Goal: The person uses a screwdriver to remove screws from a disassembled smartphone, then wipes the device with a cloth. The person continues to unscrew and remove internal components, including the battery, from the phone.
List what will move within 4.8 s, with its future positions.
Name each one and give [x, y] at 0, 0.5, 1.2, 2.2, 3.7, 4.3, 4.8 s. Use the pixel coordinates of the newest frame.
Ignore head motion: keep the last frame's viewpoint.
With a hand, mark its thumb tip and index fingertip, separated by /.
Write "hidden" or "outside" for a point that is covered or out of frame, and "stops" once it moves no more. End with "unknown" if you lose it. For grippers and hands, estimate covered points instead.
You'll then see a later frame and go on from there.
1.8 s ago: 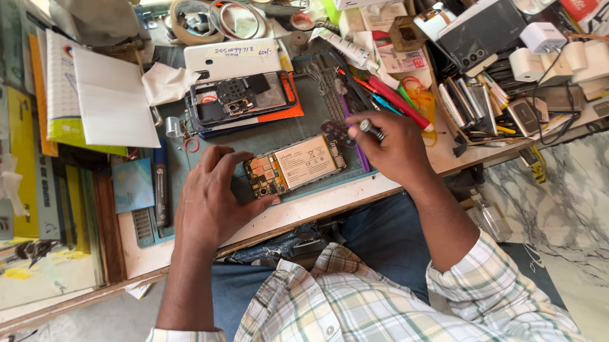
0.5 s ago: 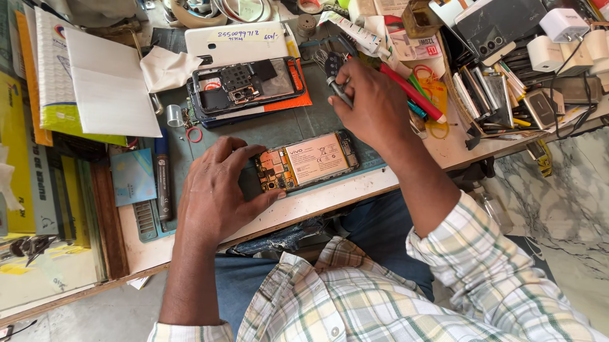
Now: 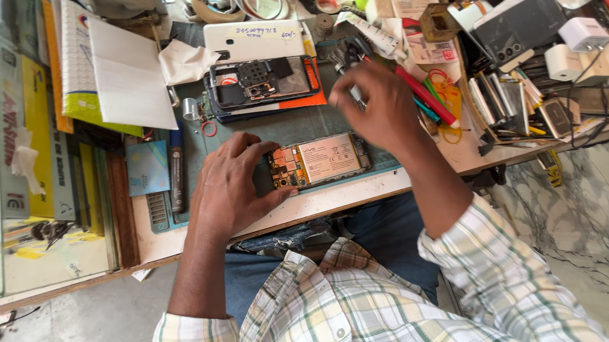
right hand: [330, 100]/[341, 96] [289, 151]/[295, 146] [291, 160]/[298, 146] [301, 149]/[302, 144] [315, 170]/[306, 134] [302, 159]/[309, 137] [307, 157]/[304, 134]

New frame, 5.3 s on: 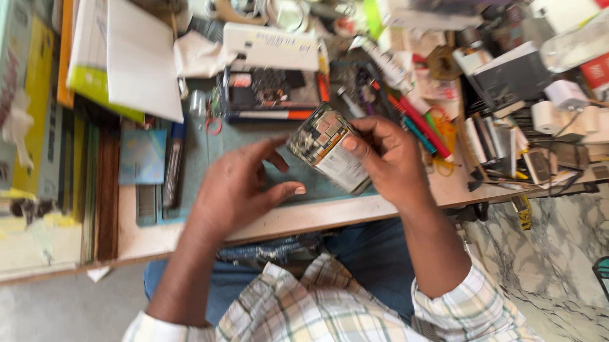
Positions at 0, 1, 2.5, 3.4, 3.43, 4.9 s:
opened smartphone with exposed battery: [333, 150] [374, 149] [373, 151] [366, 152] [366, 152] [363, 146]
left hand: [301, 192]/[290, 135] [360, 147]/[349, 149] [362, 152]/[346, 159] [371, 165]/[352, 148] [371, 168]/[352, 146] [357, 157]/[348, 128]
right hand: [345, 142]/[346, 128] [388, 153]/[391, 140] [387, 155]/[390, 140] [380, 144]/[386, 116] [380, 144]/[385, 116] [363, 139]/[376, 130]

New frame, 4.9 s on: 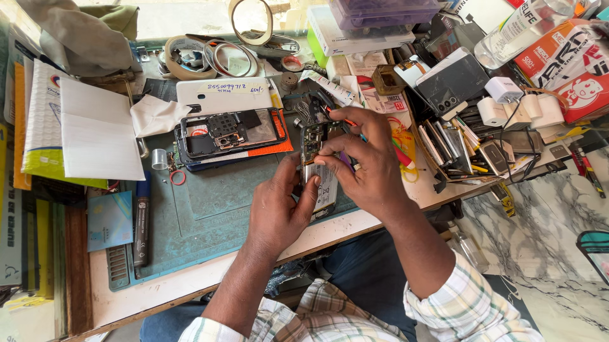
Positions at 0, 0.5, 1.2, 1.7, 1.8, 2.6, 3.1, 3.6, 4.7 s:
opened smartphone with exposed battery: [320, 169] [318, 167] [317, 167] [316, 167] [317, 169] [322, 169] [320, 170] [321, 171] [361, 169]
left hand: [316, 180]/[303, 154] [318, 179]/[306, 152] [320, 181]/[304, 151] [318, 182]/[303, 153] [317, 181]/[304, 154] [315, 178]/[303, 159] [317, 179]/[304, 156] [316, 181]/[303, 158] [353, 175]/[350, 157]
right hand: [317, 163]/[326, 153] [316, 165]/[330, 154] [317, 161]/[326, 152] [318, 174]/[317, 154] [320, 173]/[323, 159] [332, 166]/[341, 153] [329, 161]/[338, 150] [331, 168]/[334, 154] [381, 167]/[372, 154]

